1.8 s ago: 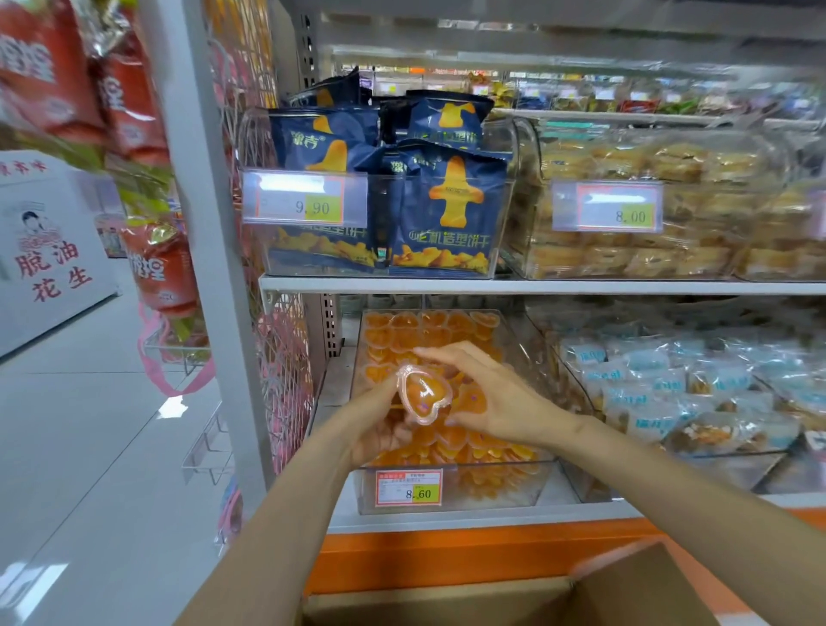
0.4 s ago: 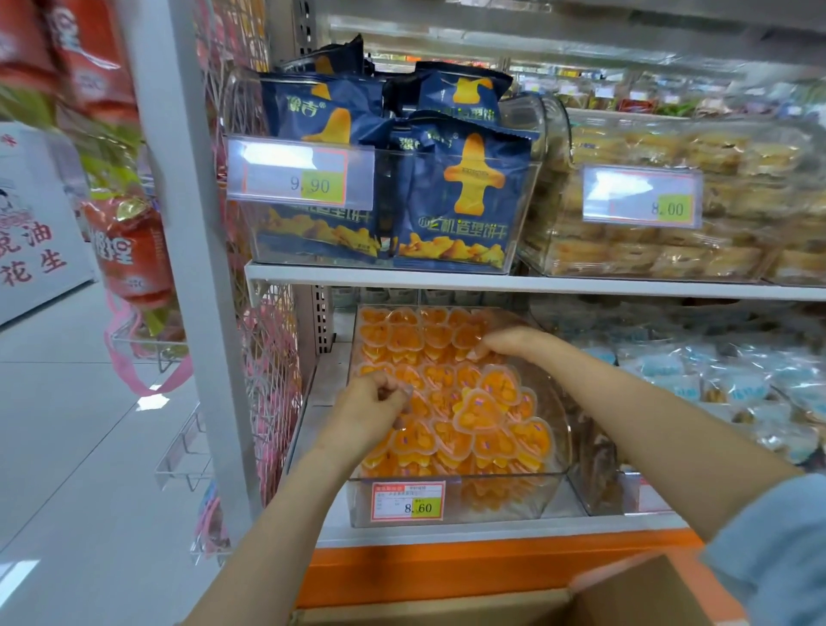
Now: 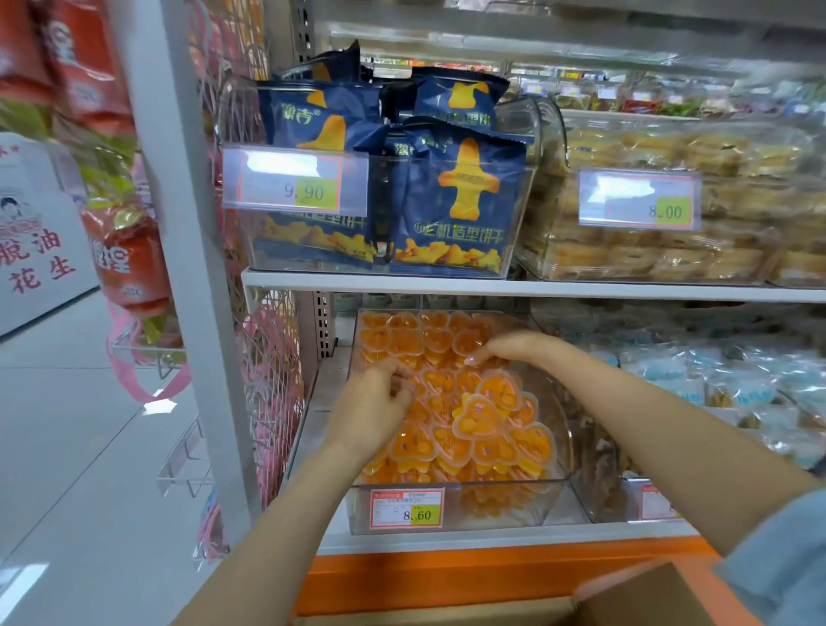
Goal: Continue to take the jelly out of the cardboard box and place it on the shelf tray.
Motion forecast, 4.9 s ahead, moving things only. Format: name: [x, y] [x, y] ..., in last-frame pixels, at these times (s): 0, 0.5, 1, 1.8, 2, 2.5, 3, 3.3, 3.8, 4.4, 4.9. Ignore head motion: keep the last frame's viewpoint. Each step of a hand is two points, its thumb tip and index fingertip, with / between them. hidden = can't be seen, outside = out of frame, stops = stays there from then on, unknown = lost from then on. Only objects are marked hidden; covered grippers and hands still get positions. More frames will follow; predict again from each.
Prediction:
orange heart jelly cup: [478, 417] [478, 417] [478, 417] [475, 417] [478, 414] [430, 386] [423, 394] [416, 390] [421, 392] [421, 394] [481, 391]
orange heart jelly cup: [498, 390] [498, 390] [498, 390] [498, 390] [498, 390] [498, 390] [490, 387] [512, 331] [498, 339] stops
left hand: [410, 379]/[415, 372] [434, 350]/[423, 352] [441, 350]/[434, 346] [484, 413]/[465, 397] [482, 414]/[465, 393] [427, 377]/[418, 378] [420, 380]/[412, 385] [416, 386]/[400, 366] [414, 383]/[400, 364] [406, 391]/[408, 373] [467, 392]/[464, 372]
right hand: [460, 363]/[463, 341] [461, 359]/[461, 336] [461, 356]/[460, 337] [498, 410]/[482, 365] [492, 408]/[479, 370] [510, 405]/[468, 356] [500, 411]/[463, 372] [499, 359]/[500, 319] [485, 364]/[484, 323] [510, 349]/[513, 323] [546, 365]/[535, 351]

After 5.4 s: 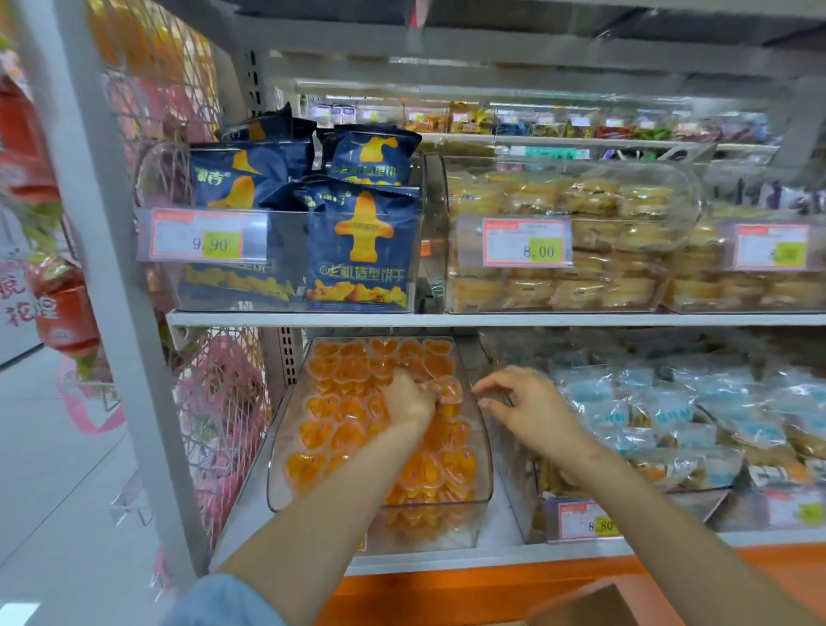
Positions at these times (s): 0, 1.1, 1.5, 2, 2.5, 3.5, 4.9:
left hand: [433, 386]/[414, 376] [451, 397]/[448, 371] [450, 395]/[449, 374] [434, 421]/[431, 385] outside outside outside
right hand: [480, 398]/[470, 388] [436, 365]/[427, 355] [433, 358]/[430, 354] [473, 393]/[456, 378] outside outside outside

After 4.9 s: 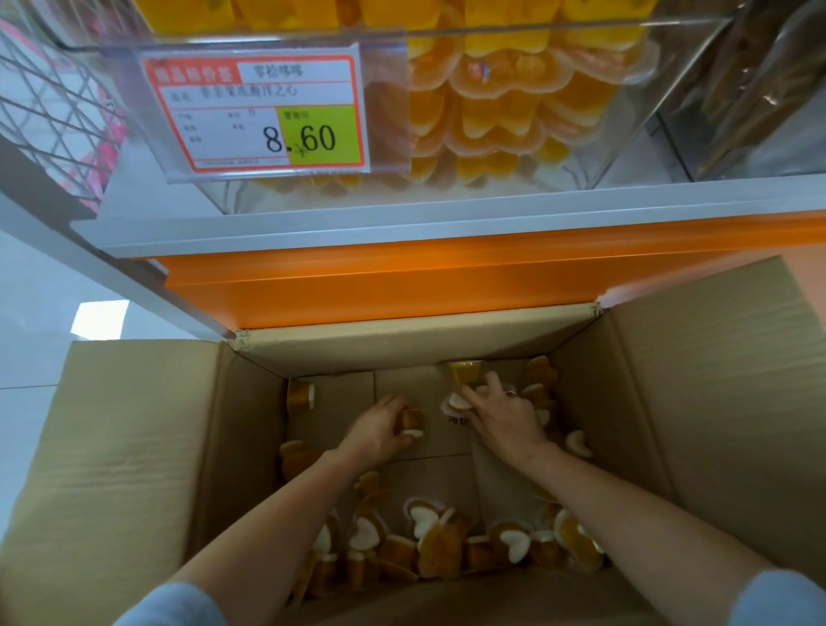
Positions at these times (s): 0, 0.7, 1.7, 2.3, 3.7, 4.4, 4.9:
orange heart jelly cup: [410, 422] [389, 440] outside outside outside outside outside
orange heart jelly cup: [458, 405] [488, 457] outside outside outside stops
left hand: [415, 430]/[409, 402] [398, 454]/[401, 426] outside outside outside outside outside
right hand: [468, 429]/[458, 395] [497, 461]/[466, 430] outside outside outside outside outside

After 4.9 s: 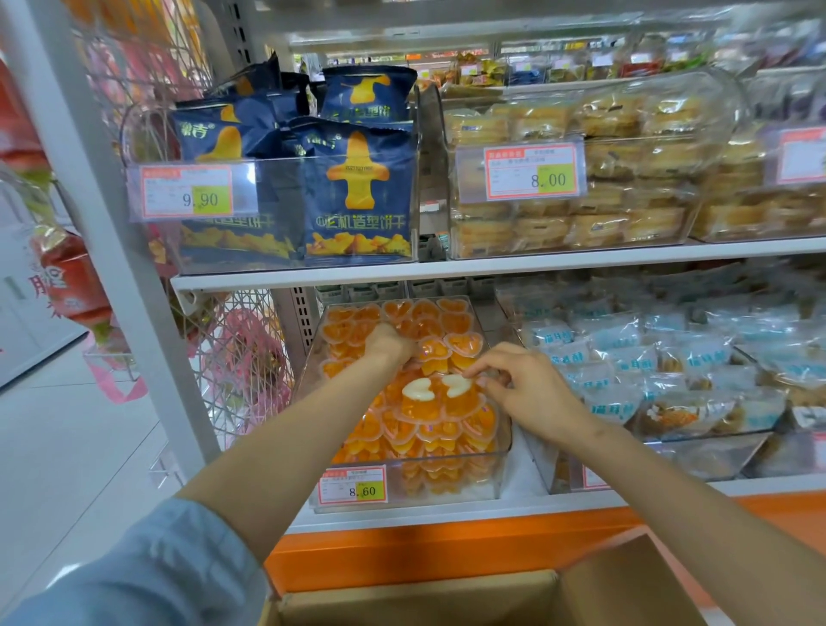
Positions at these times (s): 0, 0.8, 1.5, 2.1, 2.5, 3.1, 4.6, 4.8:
orange heart jelly cup: [419, 398] [419, 398] [419, 398] [419, 398] [419, 398] [419, 398] [413, 381] [401, 391]
orange heart jelly cup: [458, 392] [458, 386] [430, 380] [406, 402] [395, 391] [405, 347] [390, 351] [390, 351]
left hand: [419, 351]/[412, 348] [402, 361]/[408, 352] [423, 372]/[413, 367] [389, 395]/[384, 391] [380, 384]/[374, 381] [354, 344]/[355, 352] [432, 393]/[427, 370] [405, 376]/[411, 392]
right hand: [475, 375]/[459, 372] [445, 394]/[441, 352] [440, 358]/[430, 369] [407, 417]/[403, 381] [394, 423]/[400, 359] [396, 372]/[402, 324] [447, 379]/[436, 344] [405, 410]/[398, 333]

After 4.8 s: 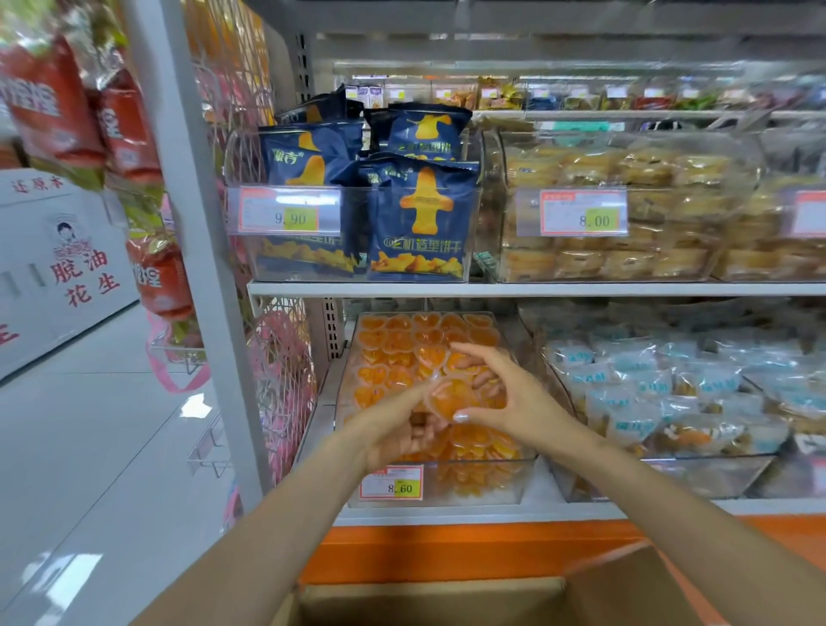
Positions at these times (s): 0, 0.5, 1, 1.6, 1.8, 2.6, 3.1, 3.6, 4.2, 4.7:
orange heart jelly cup: [450, 398] [443, 409] [413, 412] [408, 363] [401, 357] stops
orange heart jelly cup: hidden hidden hidden hidden hidden hidden outside outside outside [414, 401]
orange heart jelly cup: hidden hidden hidden hidden hidden hidden hidden outside outside [464, 394]
left hand: [449, 384]/[454, 399] [426, 397]/[430, 405] [403, 391]/[405, 432] [349, 395]/[356, 414] [339, 399]/[346, 410] [440, 569]/[444, 581] outside outside outside [427, 409]/[414, 403]
right hand: [450, 415]/[446, 345] [417, 434]/[426, 372] [411, 438]/[410, 377] [393, 382]/[399, 340] [388, 371]/[394, 344] [468, 524]/[460, 521] outside outside outside [448, 428]/[440, 387]

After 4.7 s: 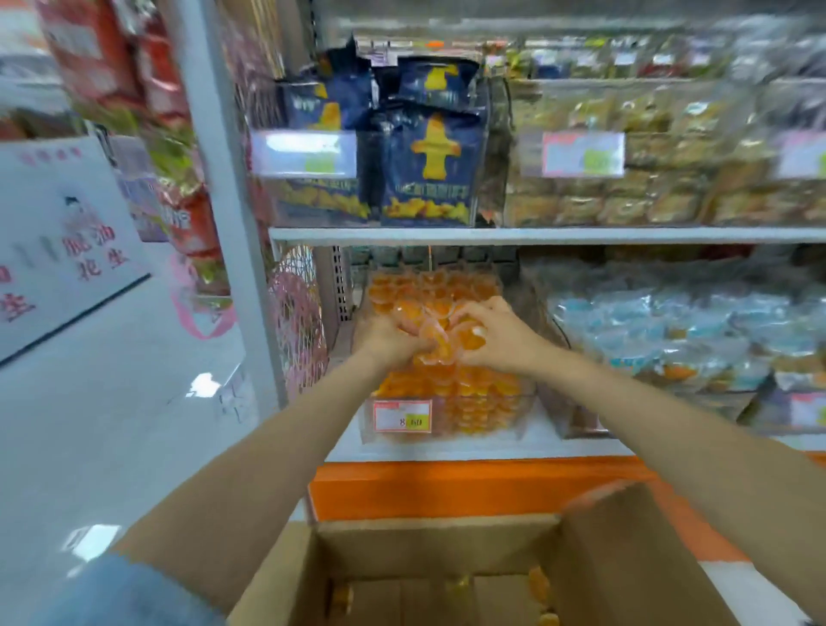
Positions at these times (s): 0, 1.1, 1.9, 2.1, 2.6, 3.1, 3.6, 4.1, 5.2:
orange heart jelly cup: [496, 309] [496, 309] [496, 309] [496, 309] [496, 309] [496, 309] [496, 309] [496, 309] [476, 334]
orange heart jelly cup: [423, 333] [468, 336] [414, 339] [375, 331] [377, 320] [378, 298] stops
orange heart jelly cup: [469, 336] hidden hidden hidden hidden [411, 332] [411, 332] [411, 332] [386, 334]
left hand: [435, 345]/[423, 338] [460, 340]/[457, 333] [410, 345]/[406, 345] [371, 317]/[372, 332] [369, 310]/[367, 324] [343, 333]/[351, 336] [348, 331]/[355, 334] [373, 337]/[376, 335] [390, 350]/[383, 307]
right hand: [454, 363]/[447, 327] [466, 335]/[457, 316] [395, 363]/[415, 323] [392, 362]/[396, 322] [375, 350]/[370, 301] [375, 318]/[374, 291] [378, 325]/[377, 285] [405, 310]/[406, 281] [467, 332]/[469, 316]

